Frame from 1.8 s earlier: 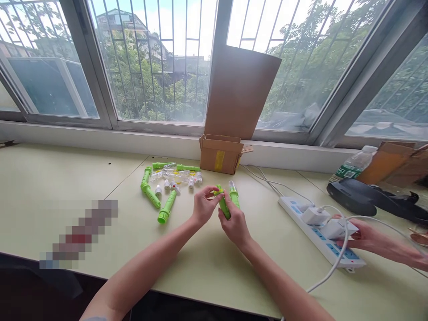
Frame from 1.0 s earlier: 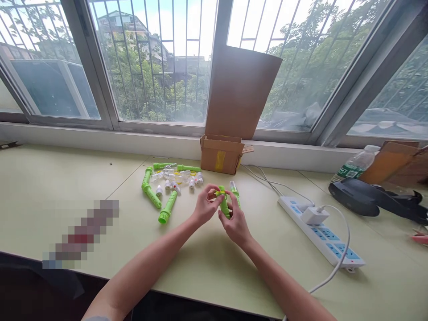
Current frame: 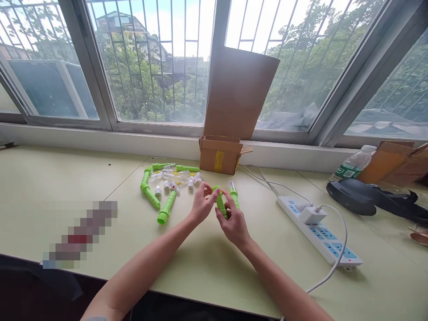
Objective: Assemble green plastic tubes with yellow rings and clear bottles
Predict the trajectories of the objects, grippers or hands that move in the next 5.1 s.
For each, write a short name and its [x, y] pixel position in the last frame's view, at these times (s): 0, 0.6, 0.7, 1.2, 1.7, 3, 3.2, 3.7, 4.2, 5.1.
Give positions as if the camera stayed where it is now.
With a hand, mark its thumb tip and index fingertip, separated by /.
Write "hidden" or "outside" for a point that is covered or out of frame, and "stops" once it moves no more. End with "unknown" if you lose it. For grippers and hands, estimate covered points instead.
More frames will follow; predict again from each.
green plastic tube: [221, 204] [219, 209] [219, 209] [220, 217] [219, 216] [218, 214] [218, 213] stops
yellow ring: [217, 193] [216, 196] [217, 196] [211, 197] [213, 198] [212, 198] [212, 198] [209, 200] [210, 200] [213, 198]
small white insert: [191, 183] [191, 183] [191, 183] [191, 183] hidden hidden [203, 189] [202, 191] [204, 191] [209, 188]
left hand: [220, 191]/[212, 193] [213, 193]/[211, 187] [212, 194]/[211, 187] [215, 191]/[211, 186] [205, 187]/[203, 193] [196, 191]/[200, 187] [200, 186]/[205, 182] [197, 177]/[195, 177] [203, 179]/[201, 182] [211, 184]/[209, 181]
right hand: [218, 210]/[222, 191] [215, 212]/[220, 193] [215, 212]/[220, 194] [215, 210]/[213, 196] [216, 210]/[215, 197] [214, 211]/[215, 198] [213, 211]/[214, 197] [213, 213]/[213, 199] [213, 213]/[214, 202] [216, 209]/[212, 211]

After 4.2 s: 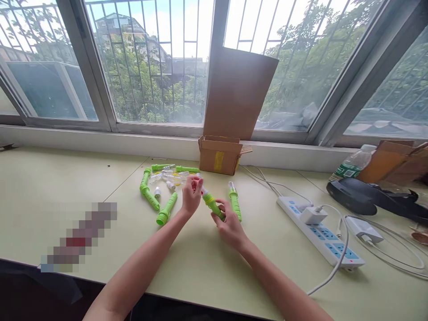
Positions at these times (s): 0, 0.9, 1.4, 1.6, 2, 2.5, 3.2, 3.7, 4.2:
small white insert: [203, 192] [208, 189] [211, 185] [210, 185] [210, 186] [210, 187] [208, 189] stops
small clear bottle: hidden hidden hidden [183, 176] [183, 176] [189, 177] [202, 175] [202, 181] [200, 181]
left hand: [202, 180]/[201, 182] [211, 185]/[209, 182] [203, 185]/[206, 185] [193, 187]/[195, 184] [184, 191]/[186, 179] [189, 184]/[192, 175] [207, 183]/[197, 174] [210, 185]/[204, 176] [205, 183]/[200, 176]
right hand: [213, 214]/[214, 203] [216, 210]/[212, 212] [214, 210]/[215, 210] [214, 211]/[215, 210] [214, 211]/[213, 209] [213, 212]/[213, 208] [212, 210]/[210, 202] [214, 209]/[217, 207] [214, 210]/[217, 206]

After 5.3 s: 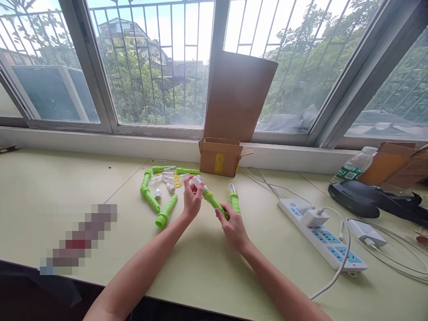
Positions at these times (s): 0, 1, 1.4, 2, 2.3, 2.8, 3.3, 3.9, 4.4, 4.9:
green plastic tube: [216, 204] [216, 210] [218, 208] [217, 211] [215, 209] [213, 212] [216, 209] [212, 214] [215, 212] [210, 217]
small clear bottle: [198, 183] [199, 182] [202, 185] [203, 188] [198, 190] [199, 189] [200, 189] [200, 192] [203, 194] [200, 197]
left hand: [202, 183]/[196, 178] [206, 184]/[199, 177] [209, 186]/[203, 179] [211, 188]/[207, 184] [210, 187]/[208, 190] [212, 190]/[208, 190] [212, 190]/[208, 187] [209, 184]/[209, 186] [205, 183]/[209, 186] [203, 181]/[204, 193]
right hand: [216, 210]/[215, 212] [217, 208]/[215, 215] [215, 214]/[216, 211] [211, 215]/[219, 222] [215, 217]/[219, 220] [208, 220]/[216, 225] [216, 216]/[219, 220] [207, 224]/[215, 225] [213, 221]/[219, 224] [205, 228]/[211, 228]

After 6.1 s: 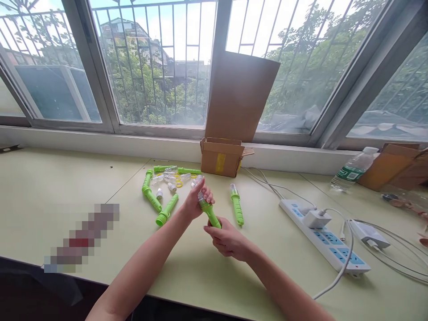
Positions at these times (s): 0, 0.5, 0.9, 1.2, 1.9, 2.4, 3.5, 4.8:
green plastic tube: [212, 217] [214, 215] [211, 218] [212, 218] [213, 216] [219, 211] [229, 207] [225, 207]
green plastic tube: [168, 210] [168, 210] [168, 210] [168, 210] [168, 210] [168, 210] [168, 210] [178, 213]
small white insert: hidden hidden hidden hidden hidden [208, 194] [225, 194] [220, 195]
small clear bottle: [201, 196] [202, 197] [202, 198] [202, 198] [205, 194] [207, 192] [224, 192] [220, 193]
left hand: [204, 178]/[203, 193] [208, 183]/[204, 195] [210, 185]/[206, 194] [211, 186]/[204, 196] unknown
right hand: [205, 227]/[213, 230] [212, 226]/[217, 227] [205, 232]/[214, 230] [205, 234]/[213, 231] [211, 224]/[210, 222] [222, 219]/[218, 202] [226, 217]/[225, 208] [222, 214]/[217, 206]

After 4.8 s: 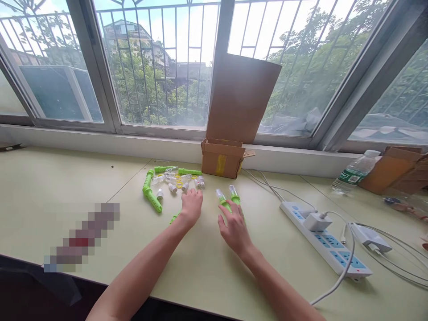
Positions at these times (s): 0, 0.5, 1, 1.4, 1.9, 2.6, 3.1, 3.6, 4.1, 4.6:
green plastic tube: [178, 214] [208, 197] [226, 203] [221, 212] [218, 213] [215, 215] [215, 215] [214, 214] [219, 213] [221, 209]
yellow ring: hidden [179, 185] [179, 185] [179, 185] hidden hidden hidden hidden hidden [206, 190]
left hand: [193, 206]/[198, 198] [222, 206]/[227, 205] [234, 227]/[235, 223] [202, 193]/[204, 188] [188, 194]/[185, 182] [185, 195]/[187, 184] [185, 195]/[186, 190] [183, 196]/[187, 190] [194, 196]/[200, 189] [204, 193]/[208, 191]
right hand: [222, 216]/[218, 207] [228, 205]/[218, 212] unknown

